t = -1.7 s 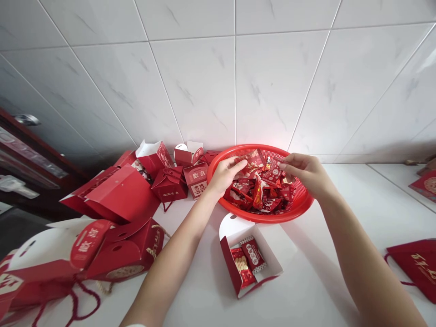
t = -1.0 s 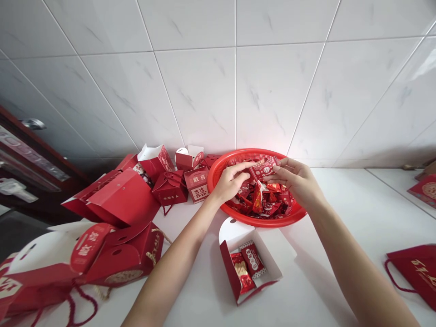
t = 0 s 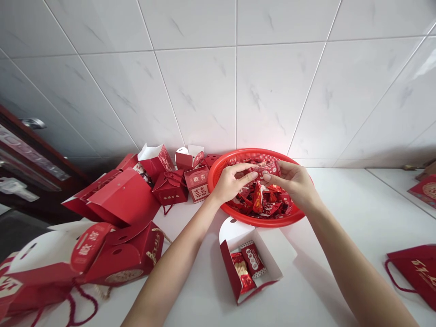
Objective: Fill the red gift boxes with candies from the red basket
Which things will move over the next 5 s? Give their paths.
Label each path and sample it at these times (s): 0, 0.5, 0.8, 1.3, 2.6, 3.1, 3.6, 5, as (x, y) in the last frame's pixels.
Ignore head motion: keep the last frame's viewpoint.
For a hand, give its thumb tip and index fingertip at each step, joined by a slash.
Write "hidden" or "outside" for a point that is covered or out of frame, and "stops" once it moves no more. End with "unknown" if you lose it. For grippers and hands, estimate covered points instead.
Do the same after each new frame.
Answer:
small red gift box with rounded flaps: (249, 264) (249, 264) (249, 264) (249, 264) (268, 282) (282, 317) outside (270, 280)
red candy packets with gold print: (258, 171) (257, 167) (259, 170) (261, 171) (266, 317) (266, 317) (266, 317) hidden
red candy packet with white pattern: (270, 169) (294, 159) (294, 166) (285, 173) hidden (269, 290) (264, 304) hidden
left hand: (260, 173)/(263, 169) (257, 172)/(252, 150) (256, 176)/(254, 171) (247, 172)/(251, 179) (235, 237)/(248, 249) (254, 292)/(244, 269) (233, 300)/(236, 276) (239, 256)/(236, 257)
right hand: (262, 176)/(265, 174) (289, 161)/(295, 163) (290, 163)/(286, 167) (278, 177)/(274, 177) unknown

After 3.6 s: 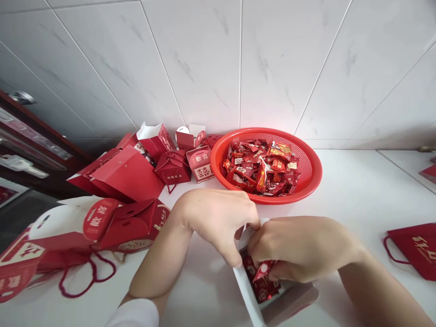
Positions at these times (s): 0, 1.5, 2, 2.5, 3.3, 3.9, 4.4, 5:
small red gift box with rounded flaps: (271, 289) (271, 251) (264, 247) (254, 265) (245, 257) (244, 245) (245, 244) (245, 242)
red candy packets with gold print: (262, 282) hidden (261, 246) (246, 278) (237, 265) hidden hidden hidden
left hand: (236, 266)/(239, 246) (241, 229)/(239, 229) (252, 225)/(231, 232) (227, 229)/(255, 212) (224, 215)/(240, 203) (250, 222)/(249, 215) (242, 219)/(241, 220) (238, 228)/(249, 214)
right hand: (274, 277)/(274, 279) (281, 232)/(282, 251) (295, 219)/(283, 214) (279, 260)/(261, 229) (262, 295)/(275, 226) (254, 287)/(257, 241) (255, 286)/(254, 244) (263, 287)/(255, 243)

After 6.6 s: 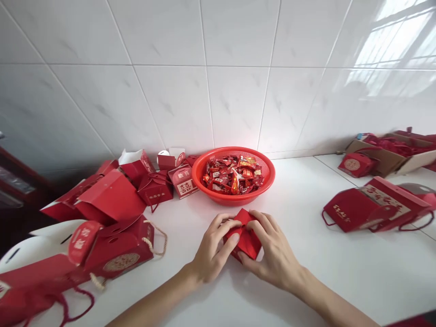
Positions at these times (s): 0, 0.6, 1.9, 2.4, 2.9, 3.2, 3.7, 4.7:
small red gift box with rounded flaps: (245, 236) (328, 212) hidden hidden hidden hidden hidden hidden
tall red gift box with oblong label: (112, 198) (112, 198) (112, 198) (113, 203) (124, 195) (147, 183) (211, 225) (215, 215)
left hand: (236, 233)/(242, 226) (241, 241)/(247, 240) (190, 203)/(198, 203) (102, 190)/(96, 191) (106, 169)/(116, 161) (134, 154)/(139, 159) (205, 198)/(206, 204) (211, 208)/(212, 180)
right hand: (242, 247)/(243, 231) (328, 210)/(333, 205) unknown

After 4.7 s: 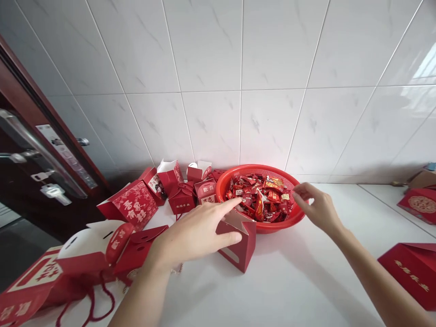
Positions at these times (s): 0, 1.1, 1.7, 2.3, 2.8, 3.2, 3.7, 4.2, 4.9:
red and gold candy packet: (274, 183) (267, 169) (243, 171) (243, 177) (244, 178) (245, 179) (243, 175) (242, 182) hidden
red candy packet with white label: hidden hidden hidden hidden hidden hidden hidden (258, 184) (247, 180)
left hand: (235, 234)/(238, 201) (244, 177)/(243, 178) (241, 176)/(240, 177) (239, 177)/(238, 177) (238, 176)/(239, 176) (240, 177)/(240, 178) (238, 176)/(236, 179) (234, 179)/(238, 172) (246, 178)/(245, 182)
right hand: (293, 194)/(293, 195) (266, 174)/(260, 172) (260, 184)/(251, 172) (272, 193)/(281, 196) (266, 195)/(255, 195) (258, 218)/(259, 221) (251, 198)/(249, 201) (261, 180)/(263, 176) (258, 180)/(258, 177)

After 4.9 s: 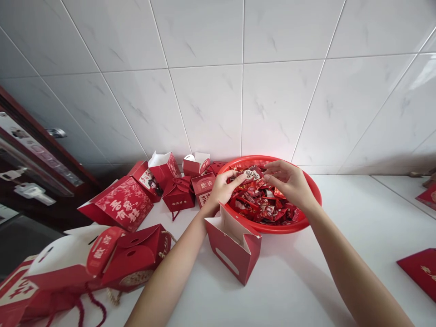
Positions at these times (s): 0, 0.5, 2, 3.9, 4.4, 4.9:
red candy packet with white label: (251, 175) (251, 175) (250, 173) (252, 174) (244, 168) (242, 167)
left hand: (249, 175)/(249, 178) (248, 175)/(247, 176) (247, 173)/(247, 175) (247, 174)/(246, 175) (240, 169)/(240, 172) (237, 168)/(238, 169)
right hand: (264, 177)/(264, 173) (271, 217)/(261, 214) (276, 168)/(275, 169) (266, 200)/(269, 201) (267, 209)/(261, 211) (274, 188)/(273, 185)

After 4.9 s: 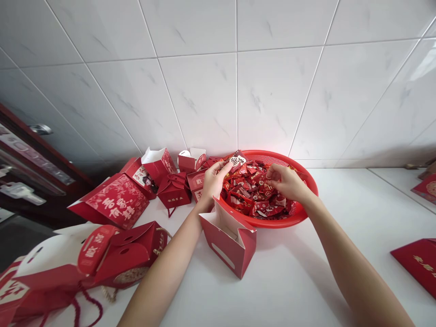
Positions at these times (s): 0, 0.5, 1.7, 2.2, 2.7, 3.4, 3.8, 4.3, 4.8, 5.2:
red and gold candy packet: hidden hidden hidden hidden hidden (248, 174) (245, 176) (238, 171) (241, 171) (236, 169)
dark red candy packet with gold characters: (267, 186) (266, 179) (251, 176) (246, 171) (245, 170) (237, 169) (239, 168) (234, 165) (237, 165) (231, 163)
small dark red wrapped candy: hidden hidden hidden hidden hidden hidden hidden (264, 179) (278, 175) hidden
left hand: (232, 162)/(233, 164) (235, 164)/(235, 166) (246, 173)/(246, 172) (238, 167)/(238, 170) (241, 167)/(235, 183) (235, 162)/(237, 168) (238, 160)/(240, 169) (233, 158)/(233, 165) (234, 158)/(237, 163) (227, 155)/(228, 160)
right hand: (270, 182)/(269, 180) (265, 171)/(267, 166) (249, 172)/(253, 170) (254, 174)/(266, 180) (253, 169)/(258, 177) (265, 205)/(249, 197) (257, 197)/(248, 186) (265, 174)/(268, 172) (283, 170)/(282, 166) (266, 175)/(259, 176)

